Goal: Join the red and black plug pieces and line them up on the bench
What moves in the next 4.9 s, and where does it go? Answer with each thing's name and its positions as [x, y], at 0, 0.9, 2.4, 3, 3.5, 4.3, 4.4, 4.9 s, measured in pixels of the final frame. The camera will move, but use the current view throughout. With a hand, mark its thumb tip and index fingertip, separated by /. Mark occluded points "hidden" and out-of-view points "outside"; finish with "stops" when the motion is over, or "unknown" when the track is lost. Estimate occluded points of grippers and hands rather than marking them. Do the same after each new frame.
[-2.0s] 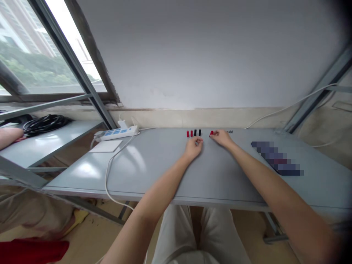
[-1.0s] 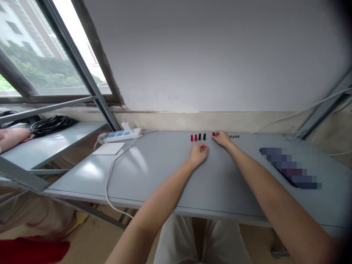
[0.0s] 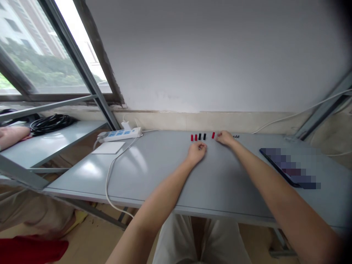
black plug piece: [205, 136] [205, 136] [206, 142] [207, 146] [204, 144] [208, 151] [208, 151] [217, 136]
left hand: [204, 148]/[207, 149] [202, 142]/[203, 145] [203, 141]/[204, 141] [204, 144]/[205, 144] [200, 142]/[202, 143] [212, 148]/[210, 148] [212, 148]/[210, 147] [206, 149]/[207, 150]
right hand: [217, 140]/[217, 139] [203, 142]/[204, 142] [213, 144]/[210, 142] [211, 149]/[210, 149] [215, 148]/[215, 148] [209, 153]/[209, 153] [209, 153]/[210, 154] [216, 139]/[218, 140]

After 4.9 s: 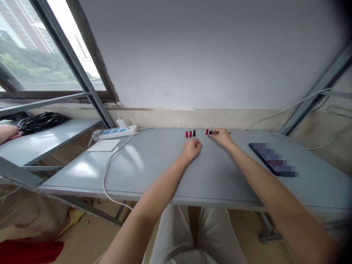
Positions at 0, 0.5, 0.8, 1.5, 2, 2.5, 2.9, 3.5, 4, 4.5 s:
black plug piece: [194, 133] [194, 133] [194, 133] [194, 133] [194, 133] [194, 133] [194, 133] [198, 136] [202, 138] [203, 139]
left hand: [200, 145]/[201, 146] [200, 145]/[201, 146] [201, 145]/[201, 146] [200, 146]/[201, 147] [201, 146]/[202, 147] [201, 147]/[202, 148] [198, 142]/[195, 129] [196, 135]/[197, 134] [197, 138]/[199, 136] [197, 139]/[200, 137]
right hand: [209, 136]/[212, 136] [208, 136]/[210, 137] [207, 135]/[209, 136] [207, 135]/[209, 137] [212, 138]/[212, 138] [210, 137]/[211, 138] [210, 141]/[211, 144] [210, 142]/[211, 145] [206, 135]/[207, 143] [206, 135]/[207, 142]

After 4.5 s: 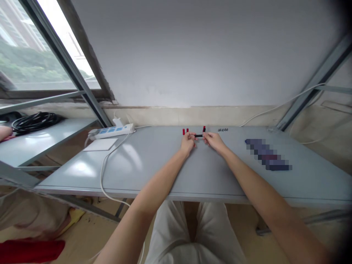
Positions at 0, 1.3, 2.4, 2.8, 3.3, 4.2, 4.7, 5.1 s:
left hand: [194, 136]/[196, 134] [193, 135]/[193, 134] [199, 136]/[200, 134] [202, 134]/[203, 132] [204, 135]/[203, 134] [200, 139]/[199, 137] [189, 138]/[185, 124] [189, 133]/[189, 131]
right hand: [203, 132]/[203, 139] [207, 140]/[206, 138] [210, 137]/[210, 137] [209, 137]/[209, 138] [209, 137]/[209, 137] [208, 137]/[209, 137] [209, 137]/[210, 137] [211, 138]/[212, 140]

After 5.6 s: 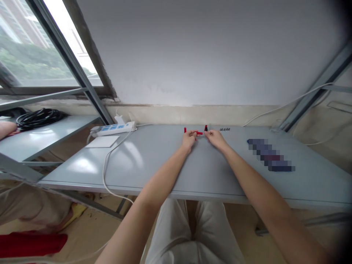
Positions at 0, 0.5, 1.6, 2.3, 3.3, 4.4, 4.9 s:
left hand: [196, 133]/[199, 131] [194, 133]/[197, 131] [195, 133]/[197, 132] [203, 133]/[205, 134] [206, 137]/[205, 137] [188, 135]/[189, 124] [185, 134]/[188, 131]
right hand: [204, 132]/[205, 138] [203, 135]/[203, 134] [212, 138]/[212, 138] [211, 138]/[212, 138] [210, 138]/[211, 139] [208, 141]/[211, 142] [208, 141]/[209, 143]

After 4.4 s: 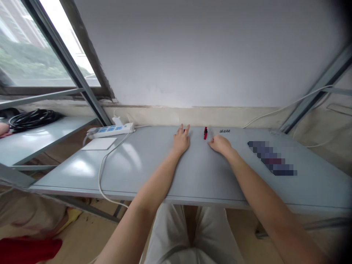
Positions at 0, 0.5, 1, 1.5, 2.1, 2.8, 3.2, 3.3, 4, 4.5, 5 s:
red plug piece: [184, 131] [186, 136] [198, 136] [197, 137] [196, 139] [202, 140] [204, 138] [205, 139] [205, 141] [200, 138] [201, 138]
left hand: [188, 137]/[188, 125] [185, 136]/[188, 132] [197, 136]/[198, 134] [196, 136]/[197, 134] [195, 137]/[196, 137] [204, 142]/[204, 142] [204, 141]/[206, 142] [204, 142]/[206, 143] [204, 141]/[205, 141] [197, 139]/[198, 138] [198, 137]/[198, 136]
right hand: [209, 143]/[211, 144] [208, 143]/[210, 145] [202, 134]/[202, 141] [202, 135]/[201, 138] [206, 142]/[204, 141] [211, 142]/[212, 143] [210, 143]/[211, 143] [210, 143]/[212, 143] [210, 143]/[211, 143] [209, 141]/[207, 141] [209, 142]/[206, 140]

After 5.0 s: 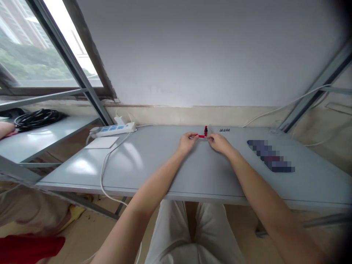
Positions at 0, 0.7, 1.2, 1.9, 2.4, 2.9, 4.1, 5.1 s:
red plug piece: [206, 134] [206, 134] [206, 134] [206, 134] [206, 134] [206, 134] [203, 137] [199, 139]
red plug piece: [201, 136] [202, 138] [195, 134] [185, 134] stops
left hand: [198, 136]/[198, 135] [200, 137]/[200, 137] [199, 136]/[199, 137] [186, 139]/[184, 140] [187, 138]/[184, 139] [200, 140]/[200, 139] [202, 136]/[202, 137] [197, 138]/[197, 139]
right hand: [209, 141]/[206, 139] [204, 142]/[201, 139] [199, 140]/[198, 133] [201, 140]/[198, 139] [203, 140]/[200, 138] [215, 139]/[214, 140] [210, 138]/[213, 138] [210, 138]/[211, 139]

